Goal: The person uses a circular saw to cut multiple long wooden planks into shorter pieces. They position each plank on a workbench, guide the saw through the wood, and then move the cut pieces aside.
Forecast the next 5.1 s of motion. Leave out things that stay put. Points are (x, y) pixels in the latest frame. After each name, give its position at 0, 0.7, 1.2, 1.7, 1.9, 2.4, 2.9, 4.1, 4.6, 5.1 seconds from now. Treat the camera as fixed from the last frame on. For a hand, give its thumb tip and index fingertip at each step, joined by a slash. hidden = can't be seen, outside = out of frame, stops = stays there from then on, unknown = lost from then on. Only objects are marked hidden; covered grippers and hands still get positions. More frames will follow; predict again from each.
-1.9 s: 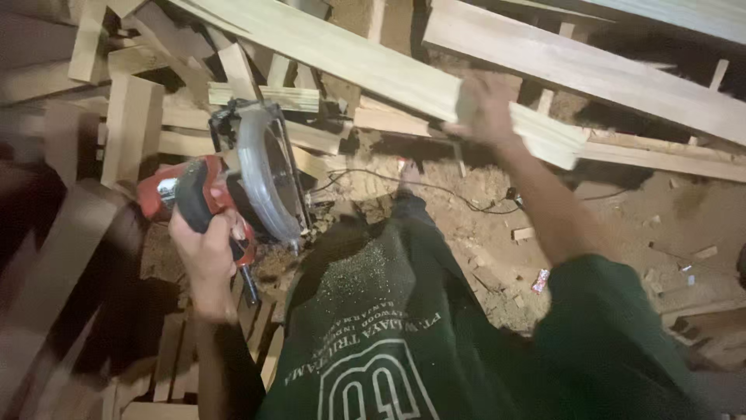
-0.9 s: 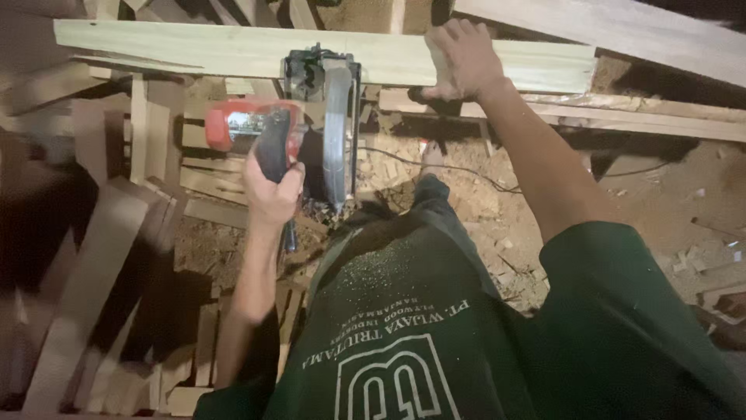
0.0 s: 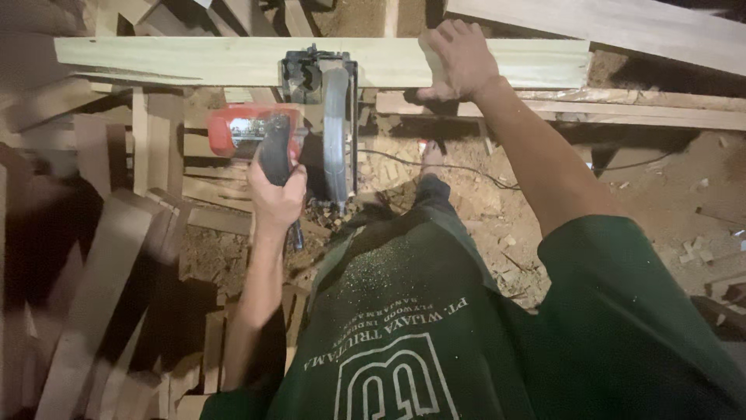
red circular saw: (298, 128) (300, 123) (298, 117) (297, 110) (297, 106) (298, 99) (299, 64) (245, 163) (264, 171) (275, 172)
pale yellow plank with split end: (326, 62) (324, 62) (322, 64) (319, 66) (318, 69) (321, 74) (465, 79) hidden hidden hidden
pinkish wooden plank: (624, 23) (624, 23) (624, 23) (624, 23) (624, 23) (624, 23) (624, 23) (624, 23) (647, 47) (612, 61)
left hand: (298, 166)/(292, 150) (302, 162)/(295, 144) (301, 159)/(294, 144) (303, 149)/(294, 135) (302, 145)/(293, 130) (303, 136)/(295, 120) (300, 101)/(290, 84) (256, 200)/(242, 186) (259, 205)/(237, 177) (272, 201)/(262, 176)
right hand: (420, 98)/(430, 35) (424, 101)/(430, 35) (423, 101)/(429, 39) (421, 104)/(428, 43) (420, 106)/(429, 43) (423, 110)/(430, 51) (427, 113)/(429, 56) outside (544, 74)/(582, 24) (588, 92)/(602, 34)

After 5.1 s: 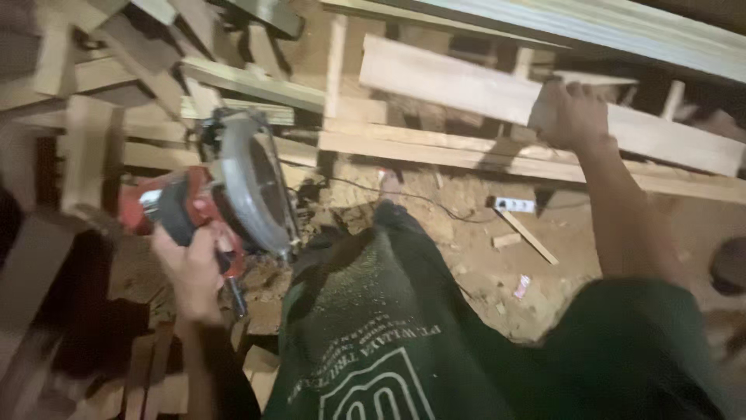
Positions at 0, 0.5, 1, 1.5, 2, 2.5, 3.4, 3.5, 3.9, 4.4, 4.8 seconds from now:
red circular saw: (219, 192) (209, 180) (234, 168) (237, 168) (242, 163) (243, 158) (241, 152) (242, 152) (243, 144) (241, 138) (242, 127)
pinkish wooden plank: (554, 107) (492, 104) (475, 103) (477, 102) (482, 102) (482, 102) (483, 107) (483, 107) (487, 111) (486, 113) (492, 115)
left hand: (213, 222)/(205, 197) (212, 216)/(202, 195) (238, 202)/(230, 185) (241, 201)/(233, 187) (244, 200)/(237, 185) (246, 195)/(237, 178) (246, 190)/(237, 174) (246, 190)/(237, 173) (247, 181)/(231, 158) (246, 173)/(235, 156) (246, 158)/(237, 143)
right hand: (535, 132)/(549, 81) (425, 139)/(431, 76) (362, 127)/(366, 69) (361, 127)/(361, 69) (362, 128)/(363, 70) (361, 129)/(362, 70) (361, 131)/(364, 75) (362, 135)/(365, 78) (362, 138)/(367, 82) (362, 142)/(365, 84) (372, 139)/(370, 86)

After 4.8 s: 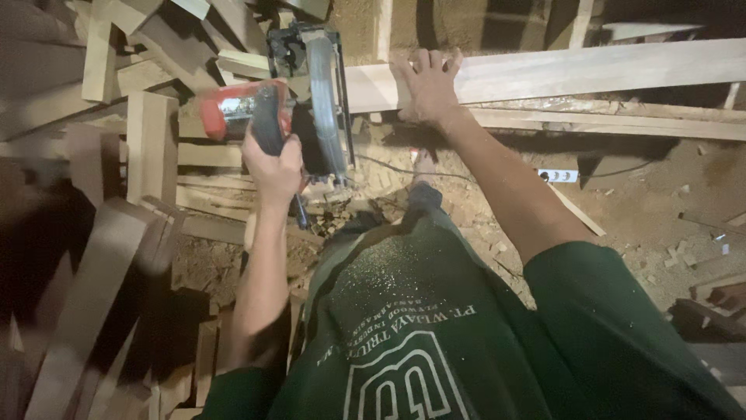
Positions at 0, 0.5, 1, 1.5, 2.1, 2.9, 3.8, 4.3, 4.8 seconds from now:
red circular saw: (287, 105) (256, 108) (268, 133) (259, 147) (292, 141) (296, 141) (297, 135) (297, 127) (296, 117)
pinkish wooden plank: (540, 73) (538, 76) (490, 71) (351, 85) (340, 73) (338, 76) (338, 79) (338, 80) (339, 85)
left hand: (292, 136)/(283, 122) (258, 143)/(238, 109) (269, 180)/(248, 146) (264, 187)/(253, 164) (293, 176)/(284, 155) (298, 176)/(289, 155) (301, 172)/(294, 155) (301, 165)/(293, 154) (300, 156)/(286, 136)
right hand: (407, 116)/(404, 61) (528, 114)/(550, 42) (522, 105)/(539, 44) (411, 112)/(421, 54) (412, 109)/(426, 51) (415, 109)/(425, 51) (415, 112)/(425, 54) (414, 115)/(426, 56) (415, 119)/(427, 60)

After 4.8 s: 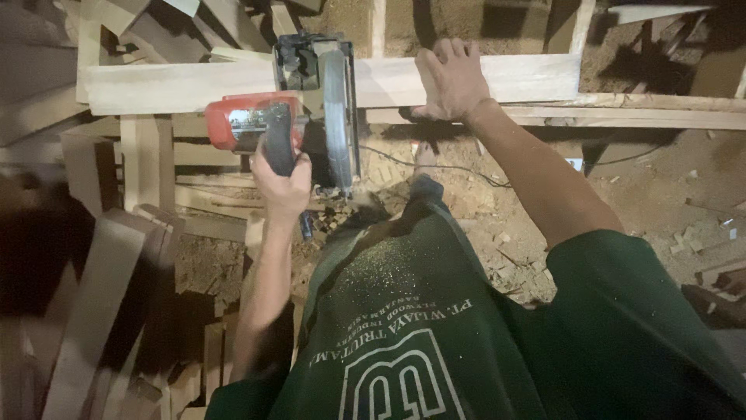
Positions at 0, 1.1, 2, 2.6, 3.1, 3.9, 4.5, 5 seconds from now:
red circular saw: (295, 117) (255, 140) (272, 173) (274, 174) (271, 172) (275, 159) (290, 147) (292, 145)
pinkish wooden plank: (338, 83) (452, 92) hidden hidden hidden hidden hidden hidden
long pale striped plank: hidden outside outside outside outside (506, 78) (490, 85) (494, 82)
left hand: (300, 157)/(285, 137) (259, 161)/(250, 145) (277, 201)/(261, 185) (271, 201)/(256, 180) (269, 197)/(256, 177) (280, 193)/(271, 174) (293, 180)/(286, 167) (292, 179)/(286, 167)
right hand: (416, 115)/(428, 54) (456, 123)/(471, 63) outside outside (584, 37)/outside (420, 115)/(426, 49) (417, 113)/(418, 51) (418, 110)/(418, 50)

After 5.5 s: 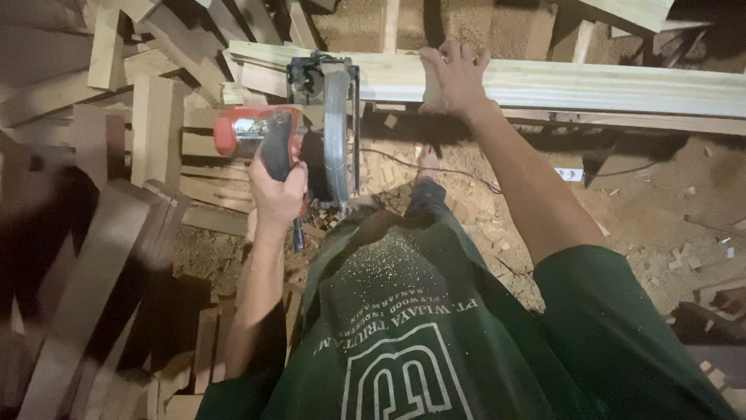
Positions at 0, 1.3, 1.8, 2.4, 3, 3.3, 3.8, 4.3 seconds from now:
red circular saw: (300, 129) (299, 116) (299, 109) (300, 90) (280, 126) (280, 135) (289, 129) (316, 126)
long pale striped plank: (501, 83) (504, 87) (506, 91) (525, 94) (570, 103) (479, 83) (362, 63) (364, 65)
left hand: (298, 165)/(293, 150) (299, 151)/(290, 130) (300, 143)/(290, 127) (300, 121)/(290, 102) (276, 158)/(271, 137) (277, 175)/(267, 149) (294, 165)/(283, 145) (319, 160)/(312, 142)
right hand: (422, 114)/(425, 53) (422, 119)/(423, 56) (422, 121)/(423, 58) (425, 124)/(424, 64) (608, 133)/(641, 76) (513, 122)/(534, 61) (412, 105)/(419, 41) (413, 103)/(424, 44)

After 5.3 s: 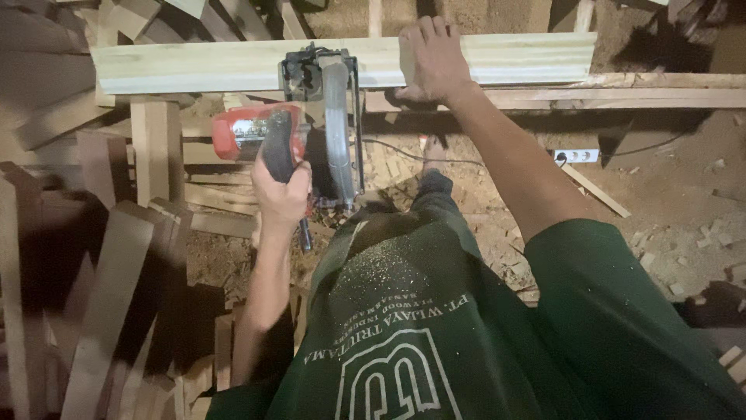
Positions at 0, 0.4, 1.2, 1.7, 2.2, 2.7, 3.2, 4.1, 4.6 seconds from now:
red circular saw: (298, 128) (300, 126) (300, 118) (299, 108) (297, 100) (285, 84) (254, 152) (279, 167) (294, 155)
long pale striped plank: (350, 63) (349, 66) (348, 69) (346, 73) (346, 80) (467, 87) (454, 71) hidden hidden
short pale wooden plank: outside outside outside outside outside outside outside outside (452, 2)
left hand: (302, 165)/(294, 145) (302, 165)/(298, 141) (302, 157)/(297, 144) (301, 145)/(291, 127) (301, 136)/(291, 117) (291, 111)/(279, 92) (261, 182)/(249, 158) (292, 185)/(278, 174) (300, 192)/(289, 168)
right hand: (400, 96)/(408, 34) (401, 97)/(407, 36) (400, 98)/(410, 37) (400, 102)/(411, 41) (417, 100)/(413, 50) (416, 113)/(412, 56) (499, 118)/(517, 69) outside (447, 61)/outside

